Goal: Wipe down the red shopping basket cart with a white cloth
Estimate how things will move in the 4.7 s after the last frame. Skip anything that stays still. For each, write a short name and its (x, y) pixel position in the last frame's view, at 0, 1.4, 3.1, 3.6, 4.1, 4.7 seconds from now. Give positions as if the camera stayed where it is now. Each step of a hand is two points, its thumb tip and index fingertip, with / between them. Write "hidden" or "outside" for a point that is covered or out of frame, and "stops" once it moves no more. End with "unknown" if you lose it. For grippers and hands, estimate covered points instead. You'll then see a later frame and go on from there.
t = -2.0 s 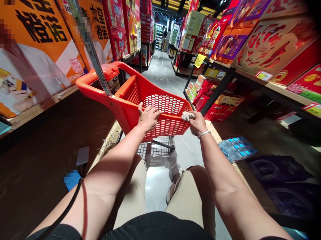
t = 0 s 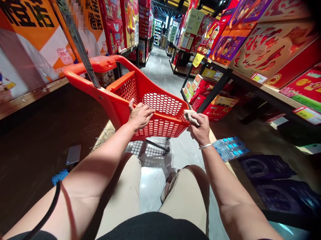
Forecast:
red shopping basket cart: (138, 101) (145, 102) (160, 111) (159, 111) (158, 111) (160, 108)
white cloth: (191, 117) (183, 125) (161, 127) (167, 139) (165, 140) (174, 148)
left hand: (153, 114)/(156, 114) (163, 124)/(166, 120) (156, 116)/(159, 111) (155, 117)/(158, 112) (147, 111)/(149, 115) (153, 113)/(154, 117)
right hand: (190, 124)/(189, 118) (183, 127)/(178, 123) (157, 126)/(158, 122) (167, 145)/(161, 136) (162, 143)/(157, 133) (184, 151)/(175, 149)

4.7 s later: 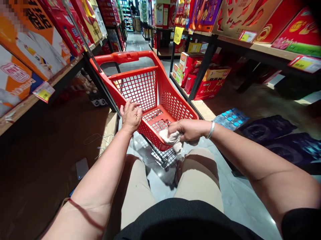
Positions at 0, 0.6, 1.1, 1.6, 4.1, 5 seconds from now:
red shopping basket cart: (146, 101) (147, 101) (144, 102) (143, 104) (138, 102) (134, 101)
white cloth: (171, 139) (172, 131) (166, 133) (179, 129) (182, 125) (181, 121)
left hand: (140, 109)/(144, 112) (165, 143)/(157, 134) (165, 139)/(157, 132) (165, 138)/(158, 133) (170, 136)/(167, 132) (160, 134)/(160, 131)
right hand: (181, 139)/(171, 139) (179, 138)/(172, 135) (171, 144)/(163, 137) (181, 136)/(177, 130) (180, 126)/(184, 117) (179, 122)/(180, 117)

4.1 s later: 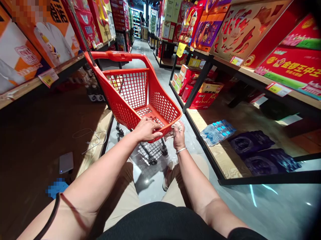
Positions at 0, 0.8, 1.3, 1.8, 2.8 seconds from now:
red shopping basket cart: (138, 100) (134, 99) (133, 99) (133, 100) (132, 103)
white cloth: (176, 127) (175, 124) (178, 122) (177, 119) (164, 123)
left hand: (163, 135)/(160, 131) (154, 133)/(154, 130) (151, 132)/(153, 130) (151, 134)/(151, 131) (143, 136)/(142, 135)
right hand: (173, 128)/(178, 121) (172, 125)/(175, 120) (176, 124)/(178, 120) (175, 123)/(176, 117) (164, 124)/(161, 124)

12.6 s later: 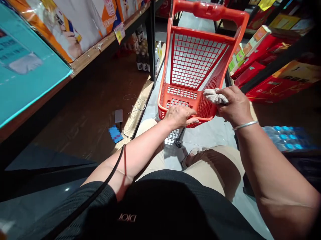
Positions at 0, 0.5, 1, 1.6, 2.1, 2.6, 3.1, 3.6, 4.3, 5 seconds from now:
red shopping basket cart: (191, 77) (191, 76) (185, 73) (180, 80) (182, 82) (185, 79) (187, 80) (187, 78) (188, 77) (190, 77)
white cloth: (215, 97) (214, 95) (203, 115) (210, 89) (210, 94) (214, 103) (196, 124) (200, 110) (205, 100) (203, 106)
left hand: (197, 120)/(193, 114) (197, 119)/(196, 116) (192, 121)/(188, 118) (195, 126)/(189, 124) (194, 131)/(193, 122) (198, 129)/(189, 121) (194, 117)/(192, 115) (195, 115)/(190, 116) (190, 114)/(194, 104) (190, 114)/(193, 104)
right hand: (216, 103)/(214, 96) (217, 102)/(213, 94) (209, 122)/(202, 113) (215, 98)/(209, 89) (211, 103)/(206, 95) (210, 103)/(216, 101) (196, 120)/(201, 116) (203, 110)/(202, 103) (199, 108)/(205, 100) (196, 112)/(211, 99)

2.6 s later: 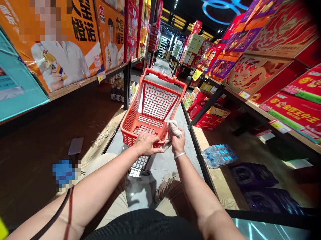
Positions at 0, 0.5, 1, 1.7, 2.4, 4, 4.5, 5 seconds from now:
white cloth: (173, 130) (163, 148) (165, 136) (168, 128) (167, 132) (169, 128) (163, 122) (169, 115)
left hand: (163, 151)/(157, 144) (160, 141)/(160, 140) (160, 139)/(158, 140) (157, 139)/(160, 131) (157, 139)/(160, 131) (157, 139)/(159, 132) (158, 140)/(158, 136) (157, 141)/(160, 134)
right hand: (170, 130)/(174, 129) (163, 144)/(167, 140) (166, 135)/(166, 130) (164, 134)/(168, 128) (162, 137)/(171, 127) (166, 133)/(167, 126) (164, 130)/(160, 124) (165, 118)/(163, 120)

